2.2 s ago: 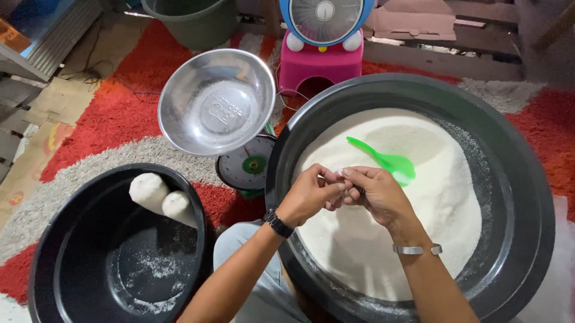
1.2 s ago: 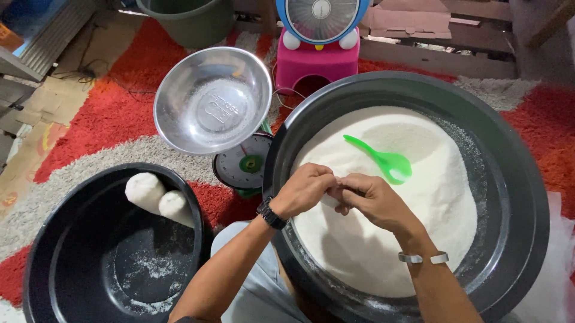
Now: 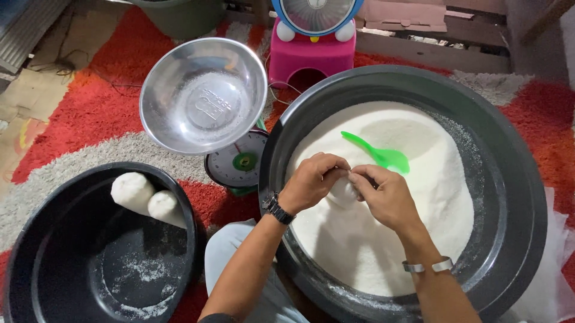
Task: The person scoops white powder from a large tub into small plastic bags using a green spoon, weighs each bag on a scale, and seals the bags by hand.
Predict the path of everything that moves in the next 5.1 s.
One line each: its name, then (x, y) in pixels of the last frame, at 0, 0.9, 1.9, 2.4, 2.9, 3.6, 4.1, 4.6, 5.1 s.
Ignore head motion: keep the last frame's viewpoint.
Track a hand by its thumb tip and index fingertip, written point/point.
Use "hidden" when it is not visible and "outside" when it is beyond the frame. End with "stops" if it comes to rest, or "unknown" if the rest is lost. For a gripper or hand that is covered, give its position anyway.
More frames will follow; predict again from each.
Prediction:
filled bag of white powder: (343, 190) (347, 193) (347, 191) (346, 190) (358, 189) (343, 190) (341, 186) (347, 190) (343, 187)
left hand: (343, 170)/(347, 169) (342, 181)/(340, 181) (334, 180)/(328, 183) (332, 179)/(335, 182) (350, 190)/(352, 190) (342, 172)/(345, 183) (339, 173)/(343, 169) (344, 176)/(344, 177) (341, 170)/(343, 170)
right hand: (350, 178)/(347, 175) (350, 176)/(347, 177) (358, 179)/(358, 185) (359, 174)/(359, 180) (367, 172)/(364, 179) (349, 181)/(345, 175) (353, 174)/(350, 173) (355, 177)/(356, 179) (348, 173)/(347, 173)

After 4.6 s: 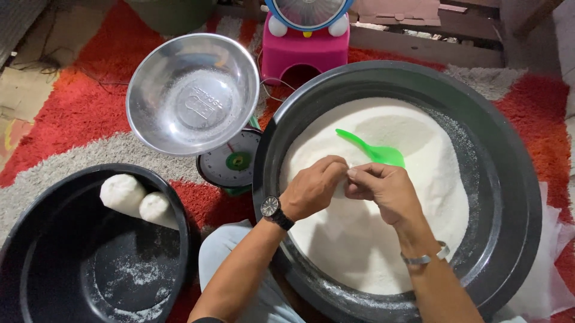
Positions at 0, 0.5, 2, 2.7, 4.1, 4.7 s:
filled bag of white powder: (342, 187) (338, 184) (338, 163) (342, 159) (108, 219) (178, 229)
left hand: (339, 172)/(339, 174) (336, 167)/(338, 167) (350, 178)/(334, 135) (345, 167)/(323, 130) (123, 219)/(86, 204) (186, 235)/(168, 222)
right hand: (350, 173)/(351, 175) (343, 170)/(342, 169) (374, 150)/(381, 145) (414, 140)/(394, 143) (339, 157)/(344, 152) (347, 157)/(350, 154)

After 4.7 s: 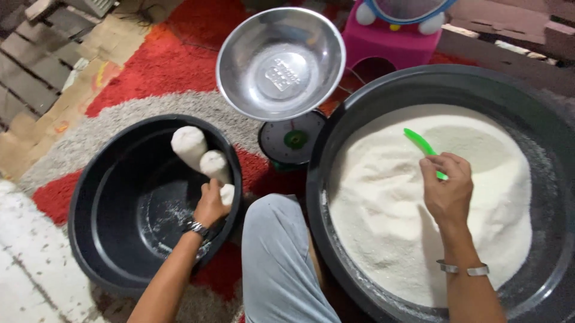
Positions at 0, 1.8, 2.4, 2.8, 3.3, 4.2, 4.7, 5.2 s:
clear plastic bag: hidden hidden (464, 183) (441, 171) (425, 172) (425, 180) (430, 187) (424, 169)
left hand: (233, 202)/(220, 186) (441, 240)/(444, 227) (430, 149)/(425, 140) (413, 137)/(404, 125) (400, 132)/(393, 129) (413, 164)/(432, 164) (414, 191)/(408, 145) (418, 155)/(409, 141)

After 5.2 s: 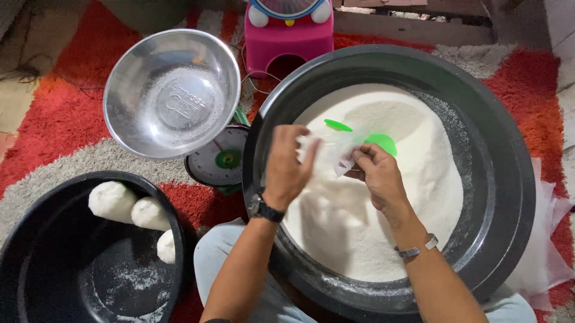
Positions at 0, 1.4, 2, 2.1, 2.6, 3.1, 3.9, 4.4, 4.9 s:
clear plastic bag: (332, 154) (334, 161) (301, 160) (301, 161) (299, 158) (337, 154) (341, 157) stops
green plastic spoon: (368, 138) (361, 137) (374, 137) (385, 135) (387, 136) (393, 151) (377, 150) (391, 155) (401, 150)
left hand: (319, 144)/(308, 133) (322, 173)/(334, 142) (324, 177)/(338, 151) (327, 173)/(335, 153) (323, 175)/(334, 152) (323, 166)/(330, 132) (327, 170)/(334, 136) (323, 170)/(330, 131) (327, 174)/(334, 135)
right hand: (355, 153)/(352, 150) (366, 154)/(363, 133) (379, 150)/(378, 140) (387, 146)/(385, 136) (395, 139)/(395, 131) (393, 141)/(393, 144) (358, 152)/(368, 141) (389, 151)/(393, 148) (403, 145)/(408, 143)

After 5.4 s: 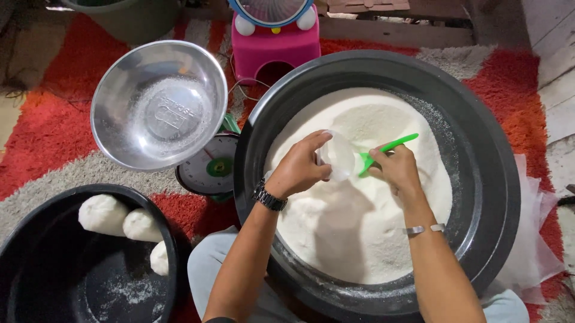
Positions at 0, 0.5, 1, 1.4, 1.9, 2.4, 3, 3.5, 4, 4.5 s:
clear plastic bag: (336, 159) (332, 146) (333, 149) (327, 151) stops
green plastic spoon: (379, 151) (389, 144) (394, 128) (383, 138) (377, 138) (372, 140) (367, 142) (366, 142) stops
right hand: (373, 151)/(377, 152) (393, 137)/(398, 138) (409, 124)/(411, 124) (392, 133)/(396, 132) (382, 133)/(387, 135) (372, 134)/(380, 136) (365, 137)/(373, 137) (363, 139)/(372, 139) stops

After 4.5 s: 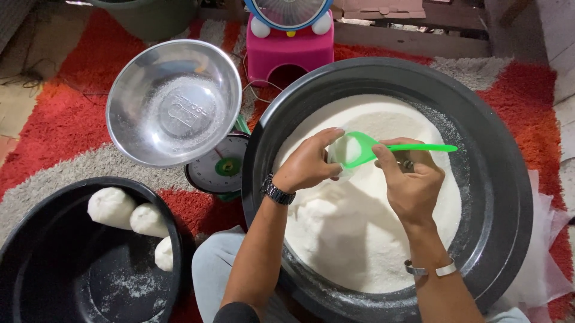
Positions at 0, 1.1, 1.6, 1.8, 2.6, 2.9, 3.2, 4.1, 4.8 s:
green plastic spoon: (377, 149) (420, 137) (406, 151) (388, 154) (411, 140) (399, 143) (387, 147) (379, 149) (373, 152)
right hand: (376, 146)/(388, 144) (426, 135)/(432, 136) (407, 147)/(411, 148) (380, 155)/(384, 155) (426, 130)/(431, 133) (413, 136)/(417, 136) (388, 140)/(392, 142) (376, 143)/(383, 145) (368, 148)/(377, 148)

